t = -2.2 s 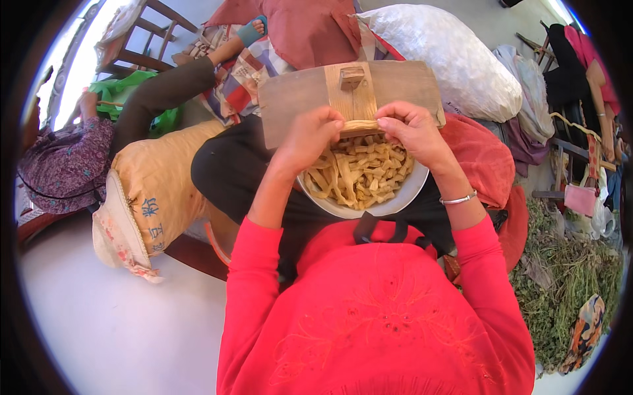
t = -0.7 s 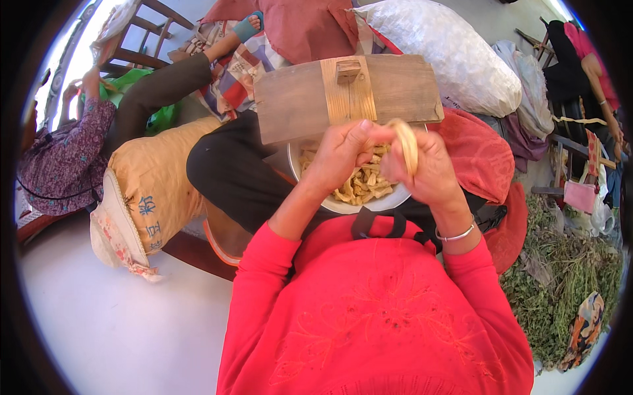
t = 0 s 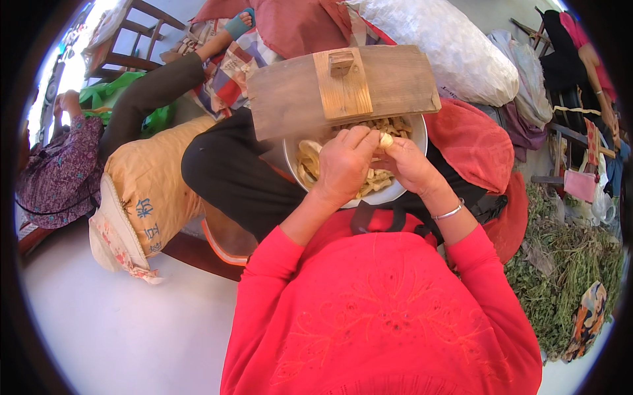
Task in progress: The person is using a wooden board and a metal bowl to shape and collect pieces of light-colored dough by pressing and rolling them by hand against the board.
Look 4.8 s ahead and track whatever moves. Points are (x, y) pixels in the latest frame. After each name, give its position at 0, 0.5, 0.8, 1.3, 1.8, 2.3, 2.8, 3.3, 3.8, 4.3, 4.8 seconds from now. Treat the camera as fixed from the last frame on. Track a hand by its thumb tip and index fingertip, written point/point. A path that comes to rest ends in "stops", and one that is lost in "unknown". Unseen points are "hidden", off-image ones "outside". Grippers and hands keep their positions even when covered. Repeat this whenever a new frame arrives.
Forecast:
long pale yellow dough strip: (385, 140) (376, 125) (366, 138) (371, 142) (346, 93) (352, 136) (401, 118) (376, 121) (379, 138) (377, 140) (368, 135)
left hand: (370, 146)/(377, 132) (369, 125)/(370, 129) (354, 153)/(353, 148) (360, 145)/(358, 143) (325, 95)/(328, 95) (356, 120)/(355, 123) (366, 117)/(375, 124) (369, 135)/(367, 128) (371, 150)/(374, 127) (371, 139)/(377, 144) (365, 152)/(358, 148)
right hand: (378, 138)/(366, 143) (380, 133)/(380, 127) (402, 104)/(396, 95) (385, 137)/(383, 135) (365, 89)/(364, 90) (354, 114)/(357, 114) (385, 114)/(366, 110) (373, 122)/(376, 117) (379, 134)/(364, 135) (383, 139)/(381, 141) (374, 134)/(374, 132)

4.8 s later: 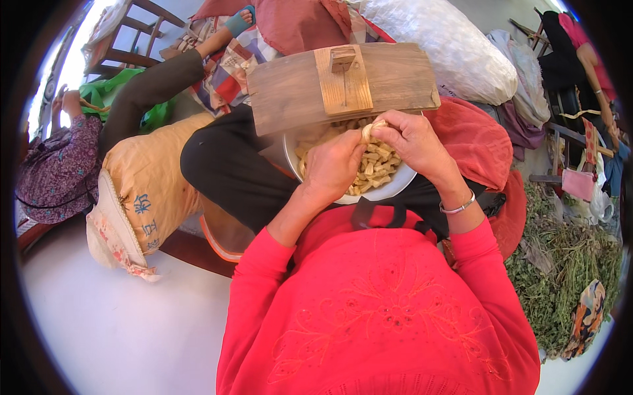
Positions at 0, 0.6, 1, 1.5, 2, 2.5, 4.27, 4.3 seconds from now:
long pale yellow dough strip: (370, 130) (376, 130) (363, 117) (339, 93) (379, 135) (420, 132) (373, 129) (368, 133)
left hand: (366, 147)/(359, 143) (363, 137)/(360, 133) (348, 121)/(350, 124) (327, 88)/(326, 90) (372, 140)/(376, 145) (397, 135)/(414, 133) (356, 139)/(354, 137) (357, 137)/(355, 134)
right hand: (376, 129)/(376, 127) (388, 112)/(379, 107) (378, 106)/(376, 111) (367, 87)/(367, 88) (374, 103)/(388, 112) (405, 124)/(394, 107) (383, 118)/(374, 113) (375, 126)/(368, 126)

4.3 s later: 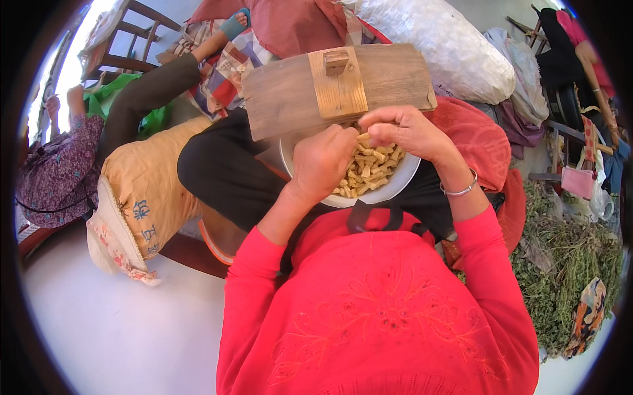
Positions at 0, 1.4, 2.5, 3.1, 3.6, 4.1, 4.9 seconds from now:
long pale yellow dough strip: (363, 136) (355, 145) (367, 135) (369, 153) (363, 127) (359, 123) (340, 89)
left hand: (352, 140)/(350, 137) (347, 118)/(346, 127) (370, 139)/(365, 129) (358, 166)/(357, 172) (347, 128)/(343, 127) (339, 120)/(339, 125) (319, 87)/(323, 89)
right hand: (371, 129)/(363, 129) (367, 141)/(379, 141) (362, 136)/(354, 136) (408, 77)/(398, 73) (378, 128)/(375, 128) (384, 130)/(388, 127) (363, 79)/(359, 80)

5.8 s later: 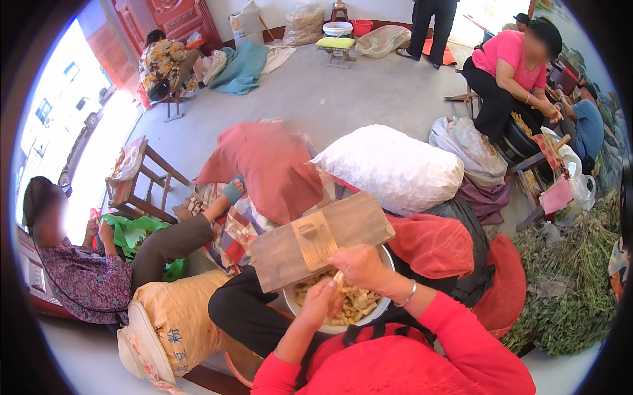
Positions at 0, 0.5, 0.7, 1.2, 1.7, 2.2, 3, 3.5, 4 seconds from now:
long pale yellow dough strip: (338, 278) (363, 292) (338, 260) (333, 280) (337, 267) (339, 274) (322, 247) (336, 290) (385, 332)
left hand: (331, 282)/(340, 288) (342, 298)/(350, 282) (347, 279)/(347, 263) (329, 285)/(330, 274) (334, 271)/(334, 273) (332, 291)/(331, 290) (307, 249)/(309, 249) (332, 273)/(334, 272) (364, 312)/(378, 305)
right hand: (332, 265)/(335, 263) (351, 302)/(335, 290) (342, 265)/(336, 258) (331, 282)/(327, 288) (341, 274)/(338, 273) (357, 238)/(351, 233) (338, 236)/(338, 239) (327, 273)/(327, 268) (385, 353)/(365, 357)

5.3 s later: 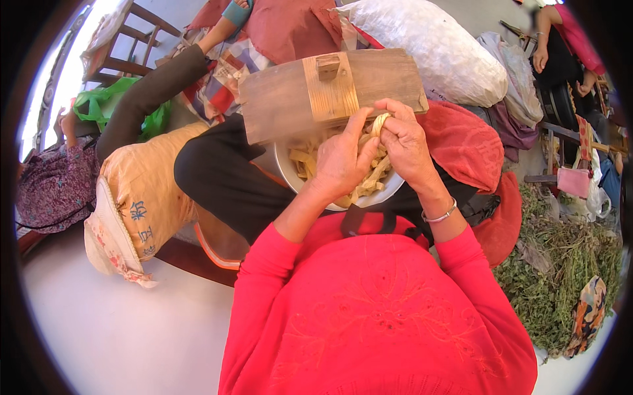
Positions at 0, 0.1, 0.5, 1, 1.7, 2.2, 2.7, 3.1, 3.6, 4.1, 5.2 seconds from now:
long pale yellow dough strip: (379, 124) (378, 129) (370, 140) (356, 136) (341, 111) (317, 109) (360, 154) (366, 168) (354, 130) (360, 138) (342, 145)
left hand: (375, 140)/(371, 118) (376, 144)/(377, 118) (364, 158)/(360, 147) (336, 149)/(337, 143) (323, 108)/(329, 115) (304, 99)/(301, 97) (355, 166)/(365, 162) (347, 148)/(364, 143) (348, 147)/(352, 137) (361, 155)/(359, 128) (328, 159)/(325, 157)
right hand: (381, 131)/(376, 127) (377, 134)/(374, 129) (376, 124)/(375, 125) (365, 138)/(366, 128) (360, 104)/(356, 104) (357, 108)/(355, 105) (352, 116)/(371, 121) (358, 171)/(337, 161) (355, 131)/(354, 119) (356, 137)/(344, 132) (376, 117)/(370, 107)

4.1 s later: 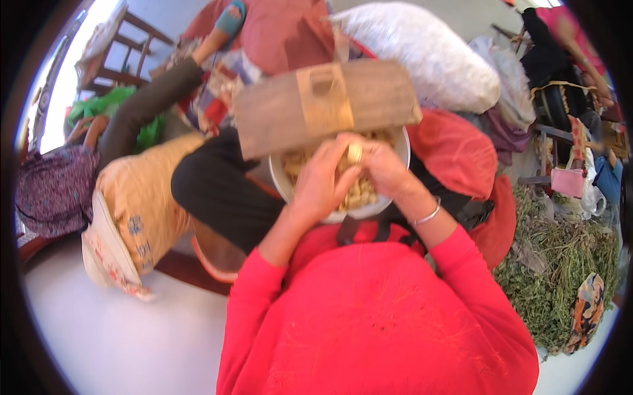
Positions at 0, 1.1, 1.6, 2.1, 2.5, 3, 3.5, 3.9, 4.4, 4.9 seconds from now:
long pale yellow dough strip: (354, 152) (336, 159) (350, 156) (334, 165) (332, 131) (323, 115) (322, 139) (338, 163) (354, 126) (354, 151)
left hand: (355, 169)/(353, 142) (322, 174)/(319, 172) (339, 161)/(336, 163) (322, 157)/(322, 165) (317, 129)/(323, 130) (312, 107)/(312, 113) (305, 134)/(312, 136) (323, 153)/(322, 161) (358, 147)/(361, 129) (341, 158)/(342, 151)
right hand: (349, 151)/(338, 146) (369, 130)/(363, 120) (354, 161)/(351, 154) (364, 152)/(357, 135) (351, 125)/(351, 128) (347, 111)/(345, 109) (345, 126)/(354, 126) (349, 149)/(361, 154) (351, 126)/(344, 114) (349, 152)/(347, 156)

